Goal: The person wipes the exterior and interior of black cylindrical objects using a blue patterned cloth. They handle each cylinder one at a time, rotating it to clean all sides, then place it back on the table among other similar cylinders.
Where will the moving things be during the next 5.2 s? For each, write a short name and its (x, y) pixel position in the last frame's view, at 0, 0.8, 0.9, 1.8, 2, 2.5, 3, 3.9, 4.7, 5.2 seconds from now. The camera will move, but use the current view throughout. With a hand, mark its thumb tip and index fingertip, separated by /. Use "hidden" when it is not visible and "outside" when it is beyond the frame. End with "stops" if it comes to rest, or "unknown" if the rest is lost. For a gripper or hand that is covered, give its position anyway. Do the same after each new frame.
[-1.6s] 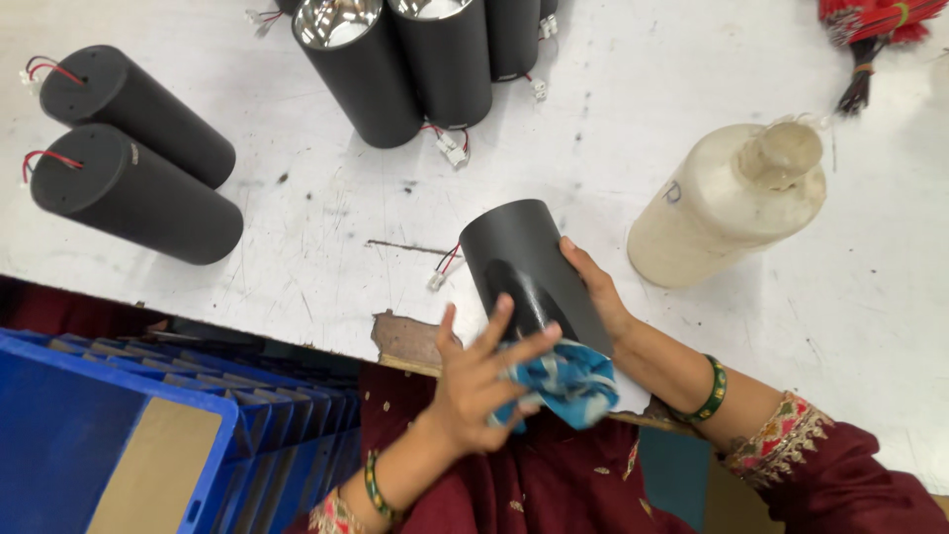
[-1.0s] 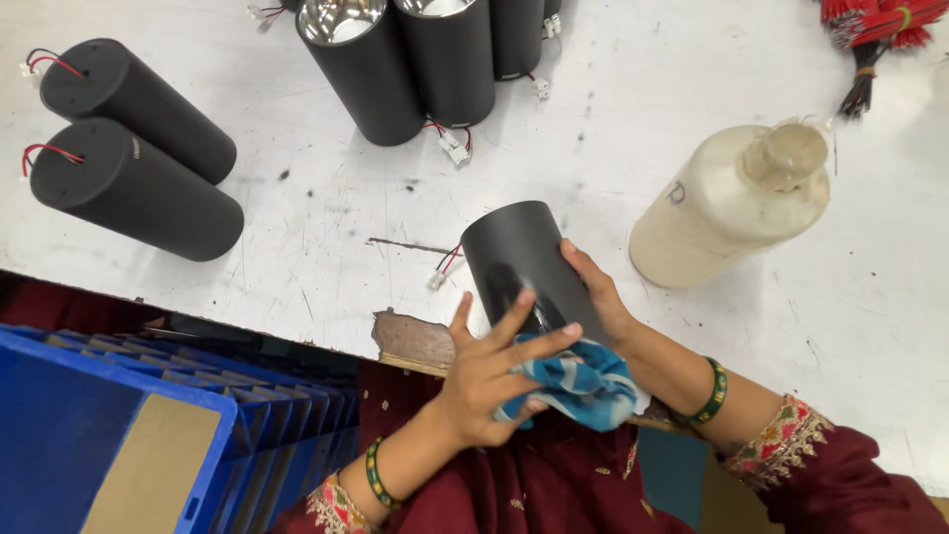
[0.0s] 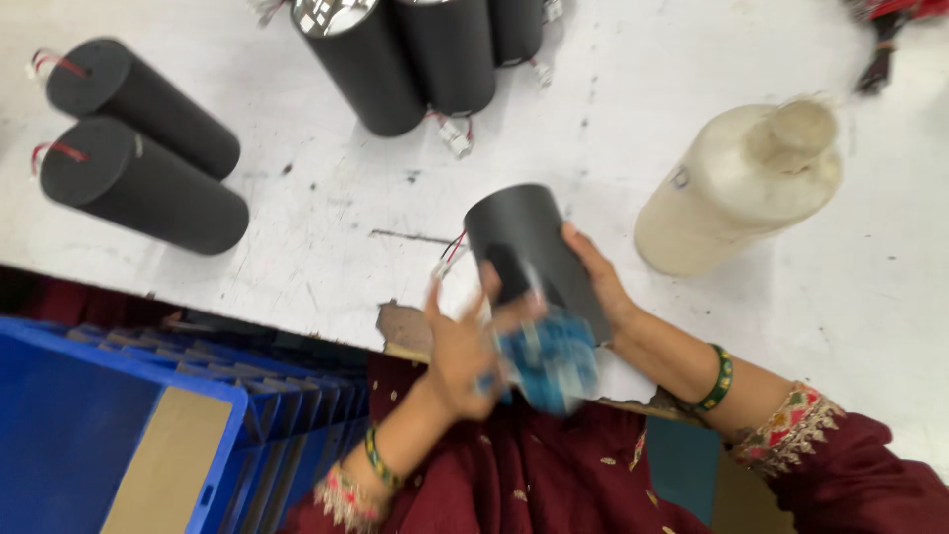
blue patterned cloth: (549, 360) (556, 342) (563, 367) (562, 384) (517, 295) (406, 262) (524, 231) (457, 214) (491, 297) (510, 172)
black cylinder with wires: (534, 267) (529, 267) (526, 272) (531, 271) (543, 270) (539, 265) (560, 264) (545, 287) (566, 258) (562, 304)
left hand: (504, 345)/(530, 316) (519, 344)/(527, 340) (520, 350)/(525, 352) (524, 365)/(521, 357) (509, 339)/(509, 339) (425, 281)/(419, 239) (546, 301)/(544, 244) (473, 258)/(479, 207) (561, 362)/(497, 282) (542, 257)/(519, 182)
right hand: (569, 224)/(509, 247) (568, 226)/(510, 242) (564, 229)/(508, 244) (569, 225)/(513, 241) (576, 226)/(514, 242) (587, 215)/(517, 233) (599, 238)/(540, 226) (598, 245)/(538, 239) (634, 248)/(565, 227) (619, 250)/(546, 237)

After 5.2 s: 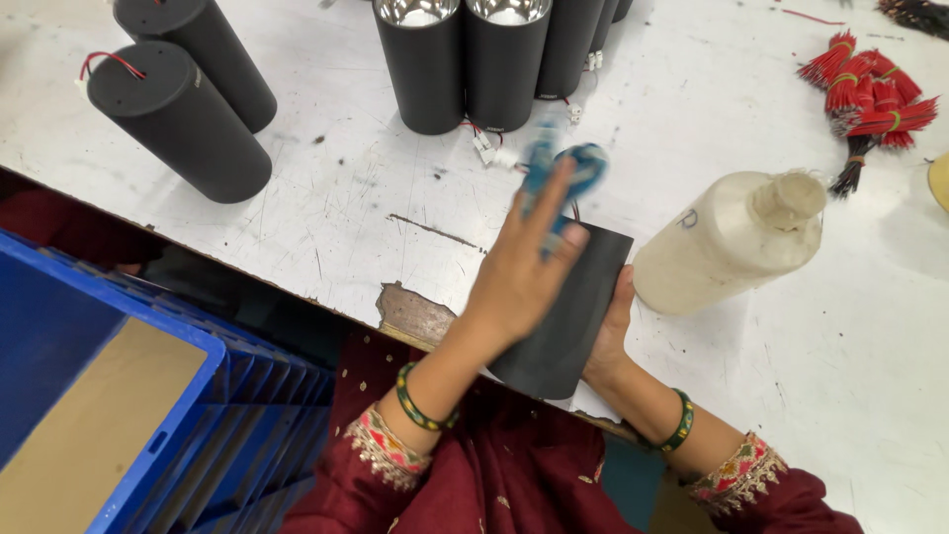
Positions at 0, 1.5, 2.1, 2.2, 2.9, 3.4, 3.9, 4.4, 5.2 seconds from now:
blue patterned cloth: (564, 174) (492, 296) (483, 291) (521, 298) (510, 296) (523, 210) (503, 317) (359, 281) (339, 231)
black cylinder with wires: (571, 311) (570, 294) (571, 275) (576, 279) (573, 303) (571, 315) (579, 306) (553, 238) (391, 29)
left hand: (579, 254)/(567, 185) (517, 322)/(505, 280) (568, 365)/(510, 273) (568, 362)/(530, 280) (524, 322)/(523, 280) (544, 268)/(548, 224) (493, 350)/(497, 303) (343, 280)/(375, 265) (328, 229)/(345, 223)
right hand: (635, 270)/(566, 248) (644, 250)/(572, 238) (662, 248)/(581, 228) (667, 251)/(580, 230) (648, 253)/(573, 240) (630, 256)/(571, 243) (638, 250)/(559, 245) (577, 239)/(575, 200) (352, 52)/(433, 3)

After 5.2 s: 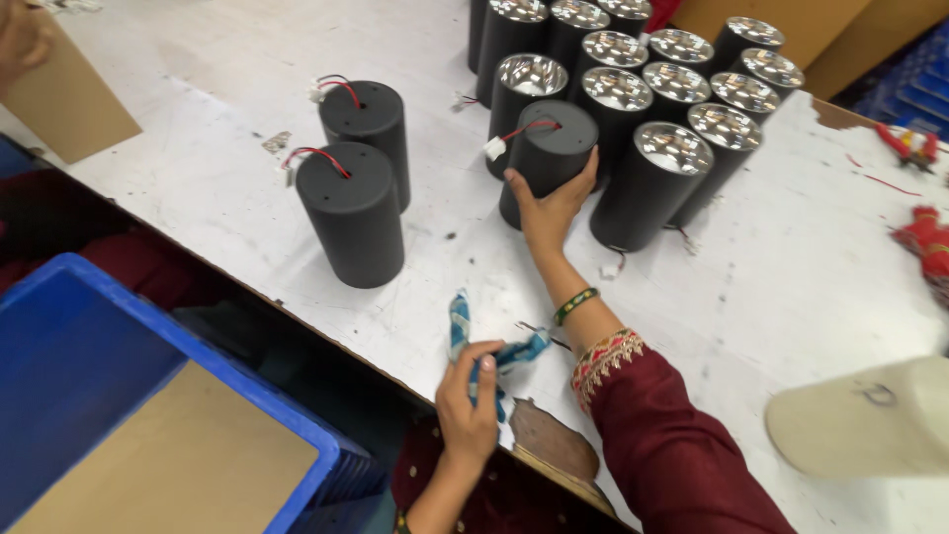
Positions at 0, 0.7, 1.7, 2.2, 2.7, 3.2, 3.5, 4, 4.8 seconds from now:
blue patterned cloth: (492, 353) (487, 344) (495, 353) (516, 360) (716, 479) (638, 430) (719, 415) (703, 484) (686, 447)
black cylinder with wires: (547, 160) (506, 91) (535, 119) stops
black cylinder with wires: (369, 131) (369, 131) (450, 143) (698, 409) (631, 416) (638, 442) (642, 454) (636, 431) (647, 432)
left hand: (487, 351)/(495, 344) (489, 349)/(497, 344) (497, 361)/(499, 361) (503, 350)/(517, 348) outside/(736, 475) (669, 485)/(641, 417) (726, 484)/(723, 427) outside/(730, 480) (706, 532)/(697, 469)
right hand: (507, 174)/(594, 148) (478, 103)/(566, 80) (443, 142)/(484, 66) (845, 397)/(728, 348) (743, 393)/(657, 378) (740, 394)/(660, 380) (739, 399)/(658, 376) (742, 396)/(671, 379) (764, 401)/(674, 377)

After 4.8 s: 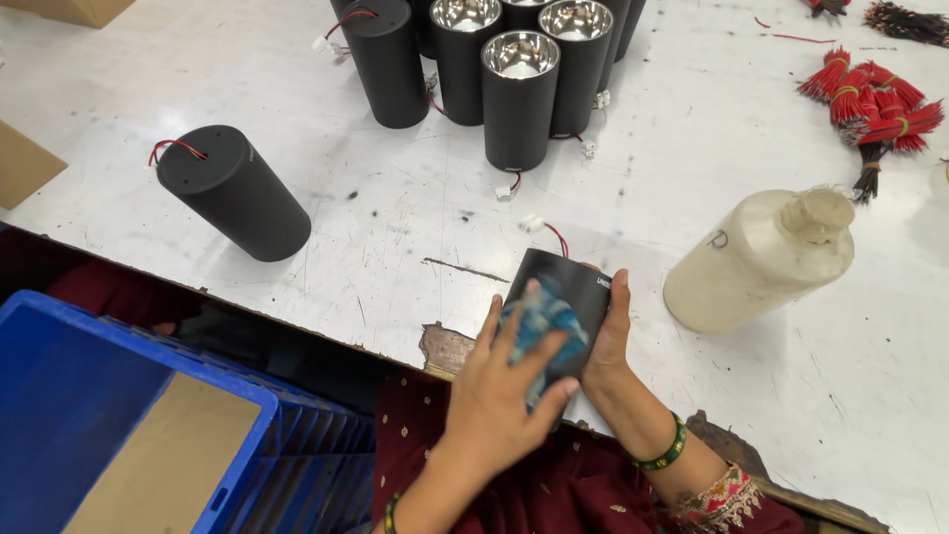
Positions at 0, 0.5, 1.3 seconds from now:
blue patterned cloth: (544, 326) (511, 442) (495, 238)
black cylinder with wires: (555, 329) (571, 329) (530, 325)
left hand: (566, 394)/(557, 343) (480, 356)/(542, 352) (506, 259)/(516, 234)
right hand: (631, 272)/(559, 271) (664, 270)/(559, 245) (587, 267)/(531, 269)

